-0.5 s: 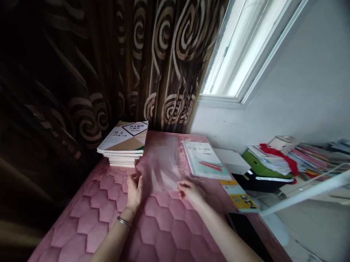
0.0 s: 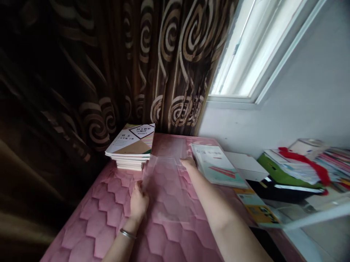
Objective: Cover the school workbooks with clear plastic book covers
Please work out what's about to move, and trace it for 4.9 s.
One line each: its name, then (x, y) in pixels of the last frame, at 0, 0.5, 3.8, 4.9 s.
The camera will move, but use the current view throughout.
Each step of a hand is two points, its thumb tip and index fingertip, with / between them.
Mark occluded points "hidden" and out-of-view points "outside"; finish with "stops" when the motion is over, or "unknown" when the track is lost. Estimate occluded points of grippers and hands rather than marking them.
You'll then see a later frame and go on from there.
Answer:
stack of clear plastic book covers: (166, 186) (166, 187) (92, 223) (92, 223)
single clear plastic book cover: hidden (176, 149) (175, 199) (175, 223)
left hand: (142, 194)/(142, 182) (143, 194)/(143, 182) (189, 223)/(194, 223) (135, 223)/(129, 220)

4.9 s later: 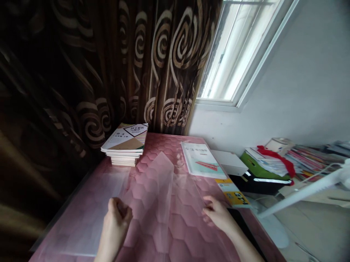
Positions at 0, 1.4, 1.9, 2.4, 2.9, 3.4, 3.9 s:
single clear plastic book cover: (164, 207) (163, 207) (164, 205) (162, 210) (158, 210) stops
white and tan Chinese workbook: (127, 137) hidden (167, 148) (165, 151) (165, 150) (166, 151) (170, 152)
white and blue math workbook: hidden hidden (166, 158) (165, 166) (165, 165) (165, 166) (154, 154)
left hand: (130, 207)/(123, 205) (163, 212)/(168, 199) (163, 211)/(168, 198) (164, 222)/(161, 199) (162, 225)/(166, 213) stops

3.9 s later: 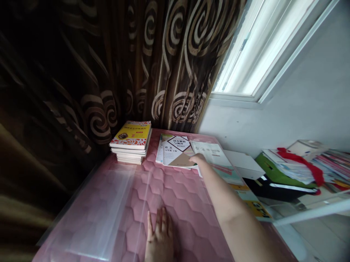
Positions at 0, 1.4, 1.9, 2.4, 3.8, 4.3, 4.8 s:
single clear plastic book cover: (161, 211) (167, 207) (167, 207) (167, 207) (153, 225) (158, 220) (158, 211)
white and tan Chinese workbook: (179, 151) (174, 148) (187, 141) (206, 150) (193, 229) (232, 232) hidden
white and blue math workbook: (161, 151) (172, 163) (174, 154) (176, 145) stops
left hand: (169, 233)/(170, 215) (160, 160)/(157, 157) unknown
right hand: (189, 161)/(191, 159) (180, 159)/(183, 160) (198, 150)/(200, 150) (223, 169)/(227, 169) (205, 209)/(201, 209) (248, 224)/(243, 211) unknown

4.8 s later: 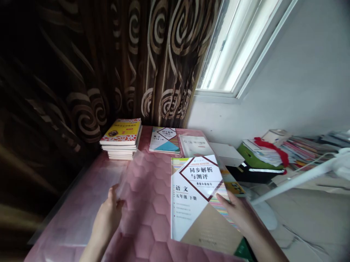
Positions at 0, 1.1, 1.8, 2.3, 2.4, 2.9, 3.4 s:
single clear plastic book cover: (150, 200) (154, 210) (158, 198) stops
white and tan Chinese workbook: hidden (190, 204) (189, 194) (190, 195) (189, 194) (190, 197) (191, 200)
left hand: (119, 200)/(118, 187) (136, 216)/(137, 196) (163, 235)/(170, 208) (163, 237)/(169, 208) (163, 238)/(169, 208) (162, 236)/(171, 212) (160, 239)/(170, 212)

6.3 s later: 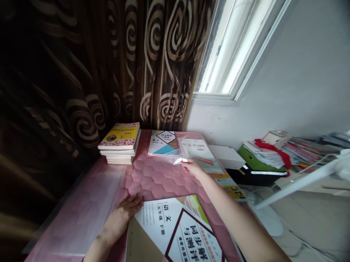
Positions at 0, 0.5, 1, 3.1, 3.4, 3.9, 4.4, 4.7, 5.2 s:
single clear plastic book cover: (161, 188) (164, 182) (164, 182) (166, 171) (165, 169) (165, 167) (166, 165) (166, 168) (165, 179)
clear adhesive backing strip: (178, 160) (190, 160) hidden hidden hidden hidden hidden hidden hidden
left hand: (132, 209)/(146, 202) (139, 194)/(149, 189) (134, 193)/(148, 190) (140, 179)/(139, 173) (137, 179)/(136, 175) (142, 179)/(138, 173) (139, 178)/(137, 171) (137, 185)/(135, 178) (135, 197)/(133, 197)
right hand: (179, 162)/(182, 164) (187, 161)/(188, 160) outside/(153, 245) (157, 193)/(154, 187) (155, 192)/(151, 183) (154, 184)/(150, 178) (190, 173)/(190, 172) (194, 181)/(195, 179) (199, 195)/(200, 189)

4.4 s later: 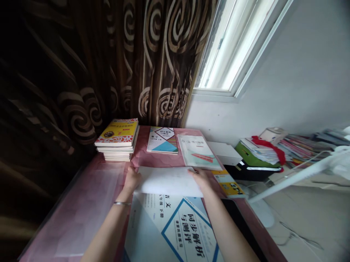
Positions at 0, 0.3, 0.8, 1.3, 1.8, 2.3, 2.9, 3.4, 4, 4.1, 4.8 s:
single clear plastic book cover: (164, 162) (164, 165) (164, 175) (165, 179) (166, 183) (166, 185) stops
white and tan Chinese workbook: (171, 223) (171, 226) (171, 231) (171, 229) (173, 229) (173, 230) (174, 231) (176, 230) stops
left hand: (138, 175)/(135, 168) (135, 183)/(133, 175) (133, 194)/(132, 194) (133, 198)/(131, 190) (132, 194)/(131, 190) (134, 197)/(132, 190) (136, 195)/(133, 190) (139, 199)/(135, 188) (137, 198)/(134, 189) (137, 197)/(134, 189) (138, 195)/(134, 191)
right hand: (189, 170)/(189, 168) (193, 178)/(194, 176) (197, 191)/(198, 185) (156, 208)/(151, 198) (144, 222)/(143, 205) (141, 229)/(140, 207) (146, 228)/(142, 208) (151, 217)/(149, 212) (141, 249)/(142, 254) (148, 230)/(148, 236) (145, 212)/(142, 208)

